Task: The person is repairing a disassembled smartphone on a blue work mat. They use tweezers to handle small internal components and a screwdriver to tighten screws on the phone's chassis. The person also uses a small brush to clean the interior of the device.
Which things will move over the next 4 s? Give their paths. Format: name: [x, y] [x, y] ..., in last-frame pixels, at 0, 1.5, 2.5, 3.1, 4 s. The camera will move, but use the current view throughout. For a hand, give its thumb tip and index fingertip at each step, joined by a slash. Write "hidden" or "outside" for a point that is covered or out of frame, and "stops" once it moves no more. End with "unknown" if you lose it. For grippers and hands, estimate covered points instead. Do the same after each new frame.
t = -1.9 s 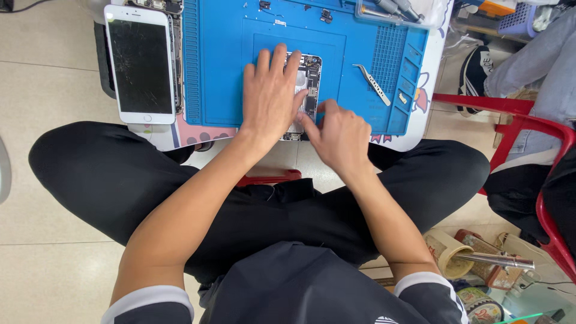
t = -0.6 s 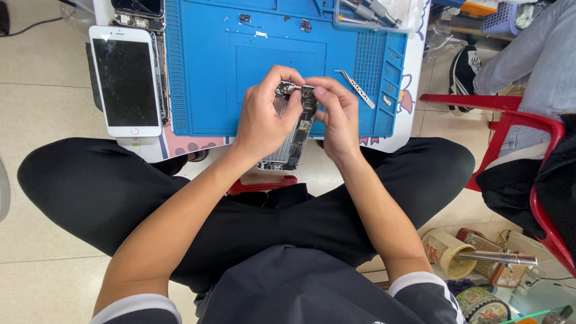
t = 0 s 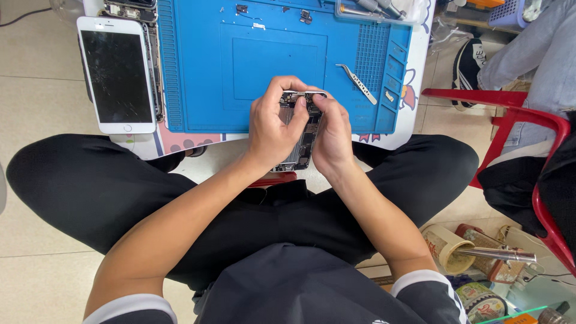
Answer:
opened smartphone chassis: [298, 130] [270, 89] [275, 89] [277, 87] [280, 73]
left hand: [300, 99]/[302, 92] [252, 48]/[247, 41] [252, 43]/[251, 37] [253, 45]/[253, 36] [254, 41]/[250, 31]
right hand: [319, 97]/[308, 91] [302, 90]/[289, 85] [302, 89]/[295, 81] [304, 88]/[297, 79] [316, 75]/[321, 59]

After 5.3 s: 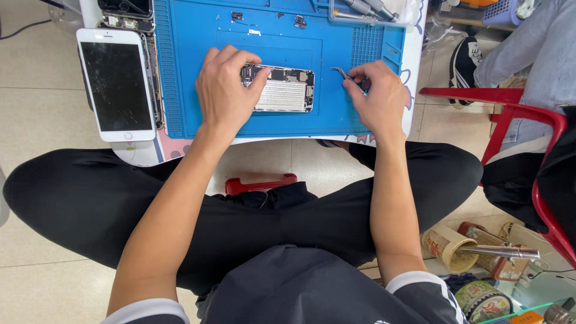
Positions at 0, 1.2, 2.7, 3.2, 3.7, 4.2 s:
curved metal tweezers: [354, 83] [304, 94] stops
left hand: [268, 68]/[258, 63] [265, 76]/[273, 82] [293, 122]/[289, 88] [292, 124]/[288, 89] [293, 122]/[288, 81] [292, 124]/[287, 87]
right hand: [346, 81]/[350, 77] [305, 97]/[306, 99] [304, 92]/[301, 90] stops

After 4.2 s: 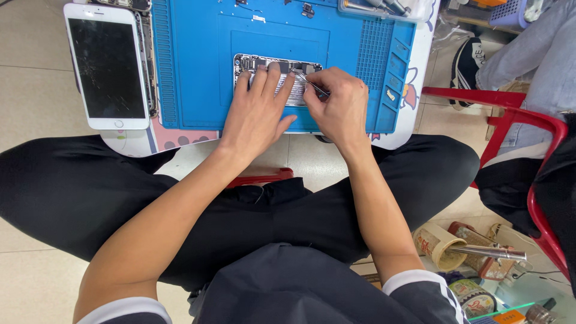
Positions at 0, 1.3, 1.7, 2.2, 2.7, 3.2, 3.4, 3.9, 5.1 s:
curved metal tweezers: [314, 86] [314, 86] [315, 86] [314, 87] [311, 87] [311, 87] [313, 87] [360, 81] [369, 60]
left hand: [294, 118]/[291, 77] [293, 119]/[291, 79] [293, 118]/[291, 78] [294, 118]/[290, 78] [293, 119]/[289, 79] [295, 114]/[282, 68] [296, 114]/[281, 69] [297, 113]/[289, 68] [296, 113]/[279, 67]
right hand: [311, 83]/[308, 80] [310, 82]/[305, 80] [310, 82]/[304, 79] [311, 83]/[305, 80] [310, 83]/[304, 83] [311, 86]/[306, 87] [311, 88]/[307, 86] [369, 54]/[366, 51] [349, 53]/[350, 54]

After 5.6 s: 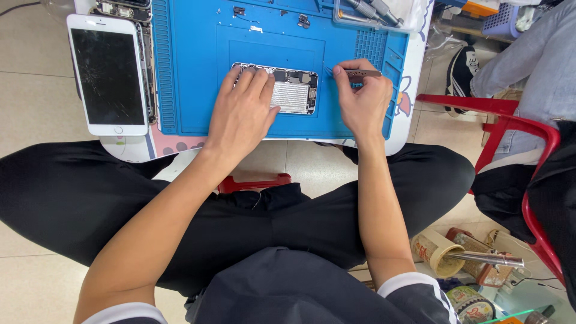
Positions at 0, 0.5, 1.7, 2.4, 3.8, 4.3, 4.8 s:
curved metal tweezers: [355, 73] [352, 74] [323, 82] [310, 92] [302, 93] [316, 85] [300, 79]
left hand: [280, 106]/[270, 76] [274, 94]/[271, 79] [271, 88]/[271, 85] [266, 84]/[269, 79] [269, 89]/[270, 82] [269, 95]/[269, 81] [276, 102]/[271, 77]
right hand: [337, 66]/[336, 70] [335, 66]/[332, 73] [301, 79]/[305, 73] [288, 89]/[290, 84] [284, 89]/[282, 90] [296, 79]/[294, 78] [290, 71]/[287, 74]

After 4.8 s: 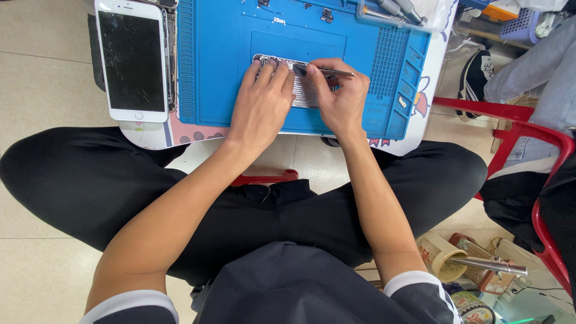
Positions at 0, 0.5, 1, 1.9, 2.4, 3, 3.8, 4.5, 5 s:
curved metal tweezers: [326, 71] [325, 72] [331, 71] [368, 93] [371, 86] stops
grey precision screwdriver: [407, 6] [407, 6] [407, 6] [407, 6] [407, 6] [406, 1] [362, 32] [324, 47] [322, 49]
left hand: [293, 96]/[290, 70] [294, 95]/[290, 68] [296, 91]/[292, 64] [296, 95]/[292, 64] [297, 97]/[292, 65] [297, 98]/[293, 67] [303, 107]/[294, 67] stops
right hand: [312, 65]/[308, 67] [311, 65]/[307, 67] [312, 66]/[308, 68] [372, 84]/[364, 75] [399, 56]/[390, 34] [414, 10]/[417, 7] [343, 40]/[349, 37] [310, 55]/[310, 51] [308, 56]/[310, 50]

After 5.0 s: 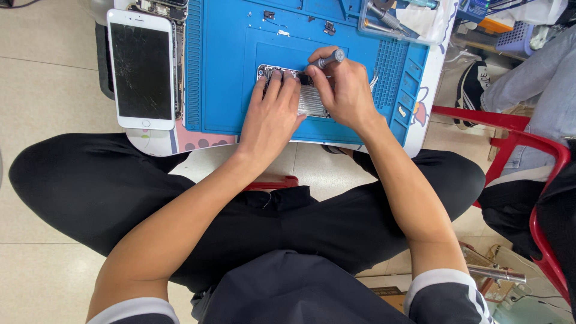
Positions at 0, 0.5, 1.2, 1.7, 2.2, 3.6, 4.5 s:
grey precision screwdriver: [325, 61] [317, 67] [306, 70] hidden hidden hidden hidden
right hand: [311, 67]/[312, 62] [304, 68]/[306, 68] [312, 53]/[301, 51] [300, 54]/[299, 44] [305, 49]/[302, 53] [302, 54]/[307, 51] [314, 50]/[301, 47]

